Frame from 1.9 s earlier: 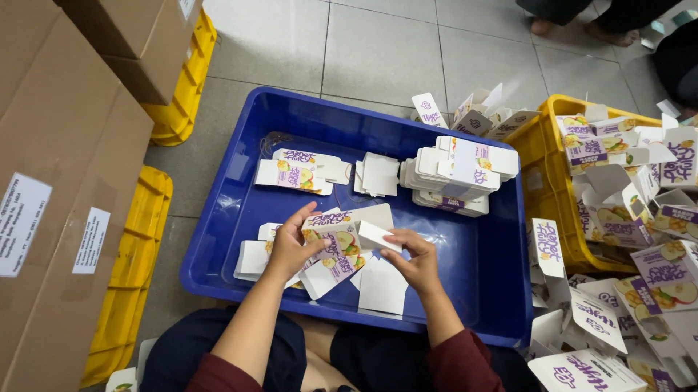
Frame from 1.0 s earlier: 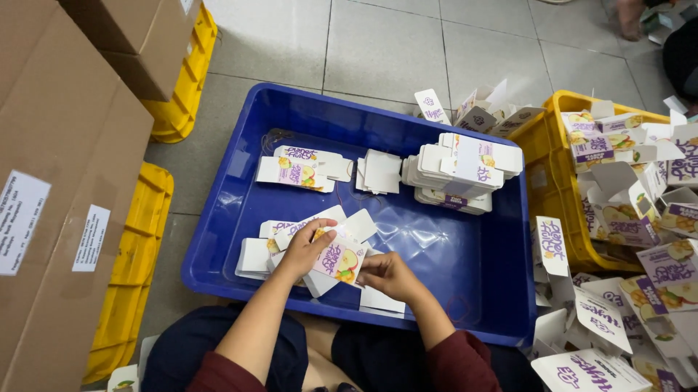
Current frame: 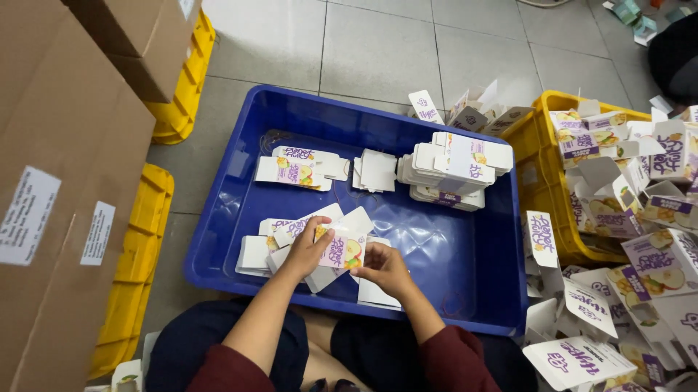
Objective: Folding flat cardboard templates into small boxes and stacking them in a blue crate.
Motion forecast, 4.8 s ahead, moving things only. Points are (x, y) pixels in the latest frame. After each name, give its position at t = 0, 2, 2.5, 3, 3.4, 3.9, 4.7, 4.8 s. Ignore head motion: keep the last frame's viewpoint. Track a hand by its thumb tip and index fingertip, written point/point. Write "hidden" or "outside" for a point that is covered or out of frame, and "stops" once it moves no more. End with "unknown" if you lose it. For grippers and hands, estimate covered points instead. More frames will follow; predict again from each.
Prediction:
purple fruit-print carton: (341, 252) hidden (624, 351) stops
white cardboard insert: (377, 293) (377, 293) (377, 293) (377, 293) (377, 293) (377, 293) (377, 293) (379, 277)
left hand: (335, 231)/(331, 220) (344, 289)/(315, 240) (343, 289)/(312, 239) (343, 287)/(311, 238) (341, 284)/(311, 239) (341, 282)/(312, 239) (337, 276)/(309, 239) (336, 277)/(309, 239)

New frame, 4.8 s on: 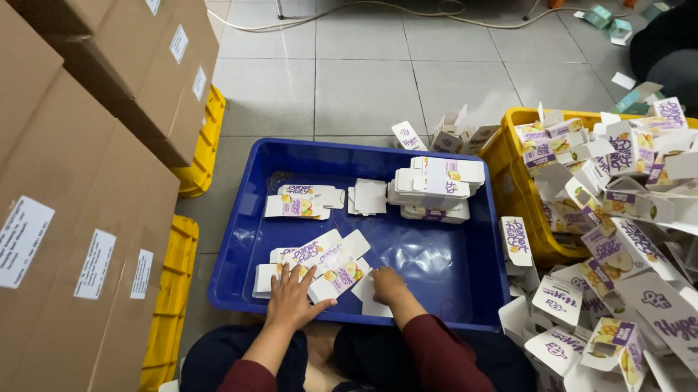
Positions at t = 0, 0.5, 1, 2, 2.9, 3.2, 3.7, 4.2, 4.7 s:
purple fruit-print carton: (340, 278) (340, 278) (327, 276) (316, 282) (314, 275) (313, 272) (316, 265) (340, 312) (331, 375)
white cardboard insert: (373, 296) (381, 271) (360, 287) (355, 293) (351, 299) (345, 299) (356, 295) (413, 369) outside
left hand: (336, 300)/(312, 269) (338, 302)/(312, 267) (339, 304)/(313, 264) (342, 315)/(315, 261) (341, 327)/(315, 256) (340, 327)/(316, 257) (343, 320)/(309, 253) (344, 348)/(351, 302) outside/(329, 376)
right hand: (380, 299)/(372, 275) (389, 266)/(391, 266) (349, 273)/(354, 273) (327, 286)/(336, 283) (331, 293)/(339, 284) (329, 294)/(334, 272) (342, 265)/(336, 258) (392, 325)/(393, 302) (428, 388)/(419, 372)

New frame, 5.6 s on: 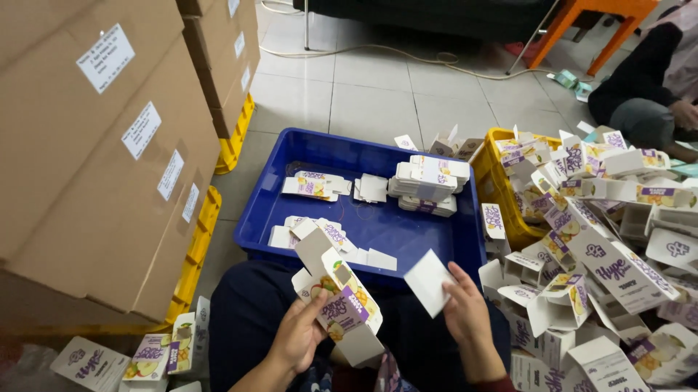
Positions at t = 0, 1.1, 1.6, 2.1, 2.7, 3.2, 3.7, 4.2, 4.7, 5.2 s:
purple fruit-print carton: (344, 305) (353, 185) (373, 188) (363, 194) (367, 196) (369, 194) (366, 190) (368, 200) (366, 195) (363, 196)
white cardboard insert: (430, 282) (372, 241) (372, 241) hidden hidden hidden hidden hidden hidden hidden
left hand: (321, 296)/(336, 291) (344, 174)/(330, 182) (367, 222)/(359, 166) (358, 220)/(359, 184) (369, 203)/(363, 184) (370, 212)/(363, 195) (369, 203)/(359, 175) (373, 201)/(367, 188) (372, 204)/(364, 179) (371, 194)/(372, 179)
right hand: (449, 286)/(450, 265) (358, 212)/(382, 189) (383, 201)/(385, 194) (367, 205)/(381, 177) (367, 215)/(381, 189) (390, 199)/(381, 198) (392, 191)/(383, 186) (387, 207)/(392, 187) (380, 209)/(380, 198) (374, 206)/(372, 195)

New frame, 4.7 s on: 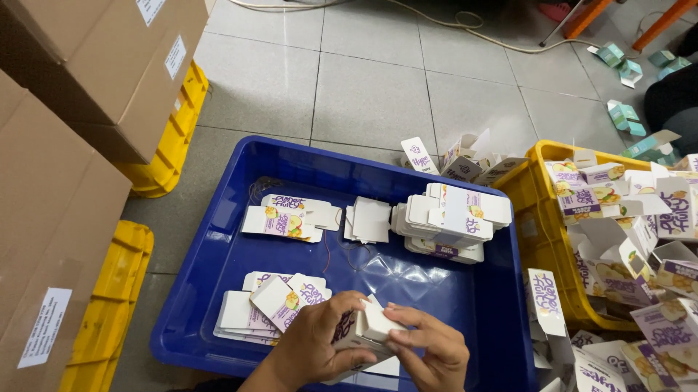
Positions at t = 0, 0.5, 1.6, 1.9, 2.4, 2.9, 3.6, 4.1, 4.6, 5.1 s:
purple fruit-print carton: (365, 332) (361, 337) (355, 343) (357, 347) (360, 343) (382, 304) (340, 271) (324, 259) (363, 296) (353, 286)
white cardboard insert: hidden hidden hidden hidden hidden hidden (359, 323) (375, 287) (384, 280) (393, 272)
left hand: (377, 363)/(363, 305) (375, 346)/(377, 308) (374, 343)/(364, 316) (373, 342)/(370, 321) (359, 311)/(359, 298) (373, 368)/(358, 263) (339, 295)/(325, 256) (321, 279)/(324, 266) (359, 319)/(364, 297) (346, 311)/(333, 267)
right hand: (387, 349)/(389, 339) (379, 347)/(376, 329) (367, 352)/(374, 328) (371, 345)/(378, 328) (400, 331)/(392, 299) (381, 333)/(382, 305) (364, 343)/(374, 279) (373, 303)/(384, 280) (367, 306)/(383, 269) (387, 298)/(396, 260)

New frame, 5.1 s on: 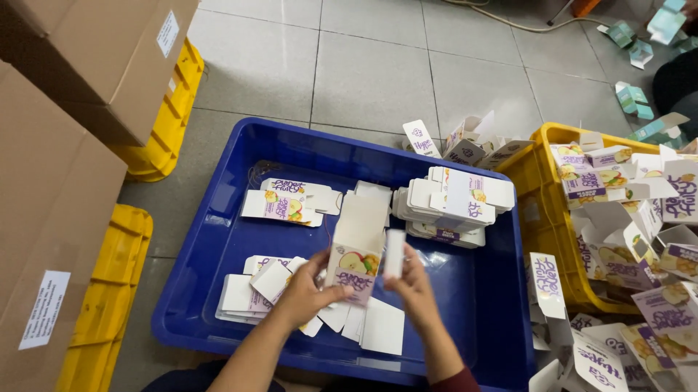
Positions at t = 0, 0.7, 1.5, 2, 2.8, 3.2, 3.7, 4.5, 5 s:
purple fruit-print carton: (353, 267) (342, 267) (347, 281) (349, 285) (352, 293) (353, 290) (350, 283) hidden hidden
white cardboard insert: (394, 254) (398, 274) (388, 282) (382, 291) hidden hidden hidden hidden hidden
purple fruit-print carton: (282, 285) (282, 285) (282, 285) (282, 285) (282, 285) (282, 285) (282, 285) (300, 292) (308, 308)
left hand: (347, 292)/(334, 248) (336, 289)/(323, 237) (331, 261)/(339, 253) (333, 263)/(340, 259) (339, 267)/(346, 264) (340, 268)/(347, 265) (333, 262)/(342, 264) (297, 308)/(286, 248) (285, 303)/(295, 266)
right hand: (388, 279)/(397, 241) (407, 295)/(393, 265) (389, 287)/(389, 282) (383, 298)/(380, 287) (381, 312)/(374, 300) (377, 308)/(370, 303) (389, 304)/(382, 286) unknown

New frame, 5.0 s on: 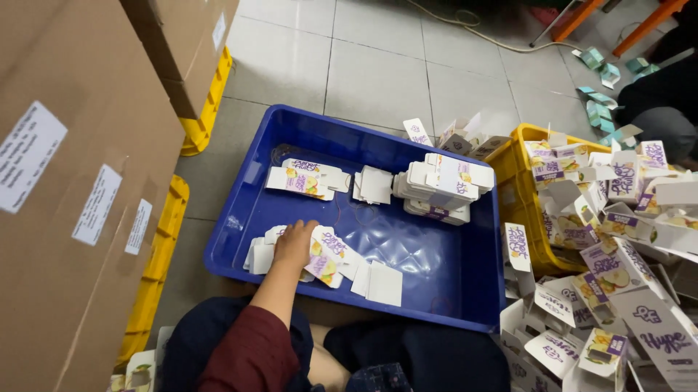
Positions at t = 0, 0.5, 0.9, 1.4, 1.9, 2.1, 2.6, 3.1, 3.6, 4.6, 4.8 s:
purple fruit-print carton: (325, 256) (330, 258) (372, 336) (383, 390) outside outside (383, 389) (377, 367) outside outside outside
left hand: (304, 256)/(314, 225) (315, 263)/(305, 226) (330, 336)/(330, 309) outside/(346, 336) outside/(359, 386) outside/(361, 385) outside/(361, 371) outside/(358, 339) outside/(371, 347) outside outside/(413, 380)

